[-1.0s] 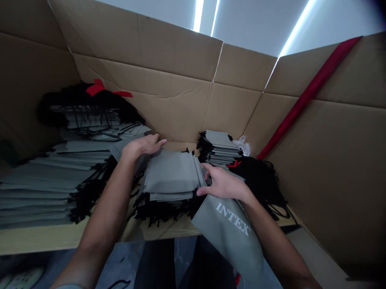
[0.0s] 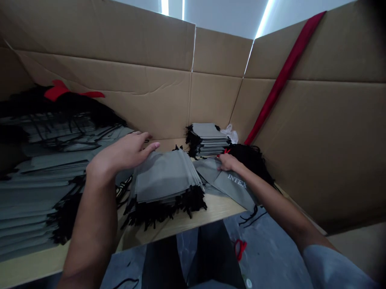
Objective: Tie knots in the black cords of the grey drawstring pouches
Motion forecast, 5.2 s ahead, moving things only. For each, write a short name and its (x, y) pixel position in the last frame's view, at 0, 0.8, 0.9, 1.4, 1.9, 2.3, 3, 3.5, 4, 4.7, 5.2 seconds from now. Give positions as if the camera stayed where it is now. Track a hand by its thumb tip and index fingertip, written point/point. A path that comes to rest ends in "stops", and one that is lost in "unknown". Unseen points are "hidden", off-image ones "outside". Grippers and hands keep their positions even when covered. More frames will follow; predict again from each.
grey INTEX drawstring pouch: (235, 186) (249, 186) (240, 193) (245, 241) (213, 191) (212, 177) (211, 175) (211, 179) (212, 179) (207, 175) (205, 179)
grey INTEX drawstring pouch: (211, 167) (228, 147) (218, 148) (193, 185) (175, 193) (185, 174) (184, 176) (178, 183) (184, 177) (173, 179) (173, 184)
right hand: (216, 167)/(218, 161) (233, 149)/(229, 142) (230, 157)/(222, 149) (214, 192)/(202, 183) (198, 147)/(195, 145) (197, 147)/(197, 149) (201, 148)/(198, 147) (195, 154)/(194, 153) (194, 152)/(188, 151) (192, 149)/(192, 146) (192, 154)/(191, 151)

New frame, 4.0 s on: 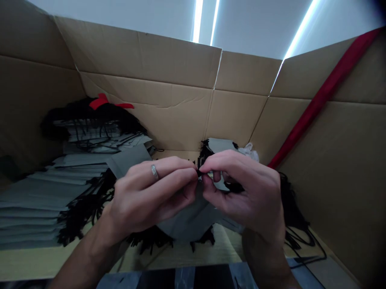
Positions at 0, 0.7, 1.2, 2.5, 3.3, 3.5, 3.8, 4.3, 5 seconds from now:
grey INTEX drawstring pouch: (226, 222) (218, 214) (215, 220) (227, 232) (220, 236) (224, 236) (240, 244) (224, 237) (228, 243)
grey INTEX drawstring pouch: (188, 218) (176, 220) (174, 229) (180, 229) (179, 220) (179, 225) (178, 224) (177, 231) (180, 229)
left hand: (193, 178)/(197, 181) (194, 175)/(199, 175) (193, 181)/(196, 188) (194, 181)/(198, 186) (197, 177)/(197, 183) (196, 179)/(198, 185) (198, 180)/(207, 184) (197, 190)/(198, 198) (201, 184)/(192, 200)
right hand: (206, 177)/(198, 178) (204, 173)/(204, 174) (204, 180)/(203, 180) (195, 174)/(207, 173) (194, 174)/(207, 168) (196, 174)/(210, 170) (192, 197)/(197, 164) (188, 204)/(197, 188) (187, 202)/(201, 183)

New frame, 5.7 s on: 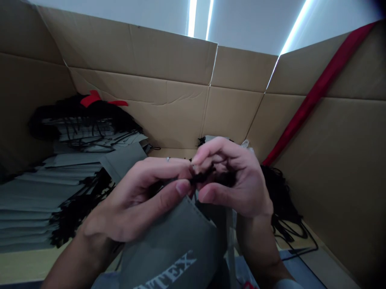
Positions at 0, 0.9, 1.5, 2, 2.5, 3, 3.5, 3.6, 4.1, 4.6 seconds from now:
grey INTEX drawstring pouch: (230, 241) (219, 219) (220, 214) (219, 214) (220, 225) (215, 233) (221, 225) (219, 236) (230, 240) (232, 244)
grey INTEX drawstring pouch: (172, 249) (171, 228) (180, 213) (180, 210) (185, 224) (178, 237) (179, 228) (177, 228) (177, 236) (171, 249)
left hand: (199, 189)/(186, 207) (193, 167)/(189, 188) (195, 166)/(200, 171) (193, 169)/(199, 164) (186, 189)/(197, 189) (194, 184)/(187, 183) (209, 184)/(199, 190) (205, 178)/(196, 191) (212, 192)/(191, 209) (198, 188)/(183, 209)
right hand: (186, 216)/(194, 171) (200, 171)/(201, 168) (202, 169)/(203, 167) (204, 171)/(204, 168) (201, 180)/(199, 177) (200, 188)/(201, 187) (204, 174)/(210, 176) (205, 177)/(210, 169) (186, 206)/(199, 187) (193, 232)/(193, 178)

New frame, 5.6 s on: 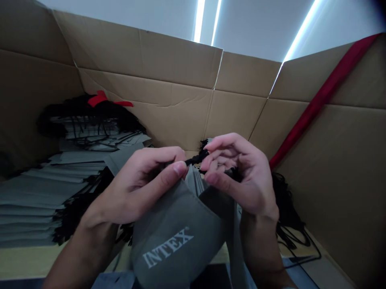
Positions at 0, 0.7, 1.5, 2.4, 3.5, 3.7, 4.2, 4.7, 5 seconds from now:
grey INTEX drawstring pouch: (235, 241) (219, 236) (221, 233) (224, 236) (213, 233) (221, 237) (239, 248) (227, 220) (215, 192)
grey INTEX drawstring pouch: (172, 233) (174, 226) (169, 238) (169, 244) (135, 247) (139, 243) (172, 189) (182, 161) (187, 145)
left hand: (188, 163)/(175, 188) (200, 171)/(193, 187) (200, 173)/(197, 191) (202, 188)/(203, 208) (193, 163)/(171, 190) (193, 159)/(173, 184) (173, 133)/(169, 149) unknown
right hand: (194, 193)/(205, 150) (189, 174)/(201, 169) (185, 185)/(195, 164) (193, 191)/(197, 176) (211, 166)/(219, 159) (212, 164)/(218, 153) (199, 185)/(208, 189) (198, 170)/(191, 157) (217, 164)/(212, 166)

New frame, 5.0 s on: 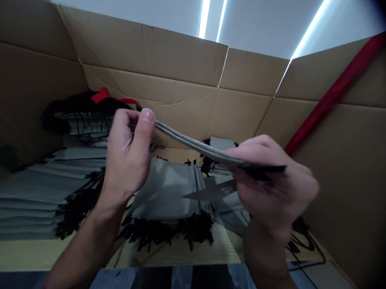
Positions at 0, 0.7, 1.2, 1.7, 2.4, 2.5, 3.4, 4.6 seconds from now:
grey INTEX drawstring pouch: (218, 193) (229, 237) (226, 216) (221, 230) (218, 238) (220, 235) (228, 243) (249, 246)
grey INTEX drawstring pouch: (190, 143) (189, 221) (193, 207) (186, 217) (181, 239) (180, 239) (187, 216) (196, 222)
left hand: (161, 114)/(155, 134) (208, 177)/(214, 173) (204, 169)/(224, 165) (194, 176)/(202, 176) (195, 178)/(193, 179) (196, 178)/(194, 177) (203, 179)/(206, 186) (194, 172)/(201, 179)
right hand: (221, 163)/(216, 165) (191, 188)/(212, 185) (207, 168)/(208, 169) (209, 175)/(205, 174) (206, 177)/(207, 175) (207, 175)/(207, 172) (199, 189)/(203, 166) (194, 203)/(209, 167)

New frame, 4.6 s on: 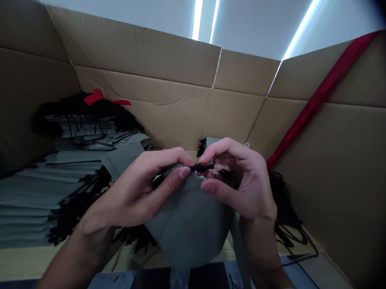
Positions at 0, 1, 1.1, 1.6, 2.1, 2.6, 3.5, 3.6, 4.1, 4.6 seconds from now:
grey INTEX drawstring pouch: (238, 241) (230, 241) (229, 241) (225, 245) (226, 240) (223, 237) (229, 239) (220, 235) (228, 238) (227, 242)
grey INTEX drawstring pouch: (188, 221) (191, 225) (191, 225) (192, 221) (186, 228) (183, 223) (188, 219) (186, 221) (192, 227) (185, 234)
left hand: (187, 172)/(194, 179) (194, 175)/(198, 177) (192, 173)/(195, 179) (193, 176)/(194, 180) (189, 178)/(191, 193) (191, 173)/(190, 184) (193, 177)/(195, 190) (195, 175)/(195, 189) (195, 187)/(185, 208) (191, 181)/(181, 197)
right hand: (187, 203)/(201, 167) (195, 173)/(200, 172) (194, 172)/(199, 172) (191, 175)/(199, 174) (187, 183)/(201, 176) (190, 168)/(203, 164) (184, 190)/(190, 167) (185, 184)/(192, 171) (191, 205)/(201, 185) (181, 210)/(192, 182)

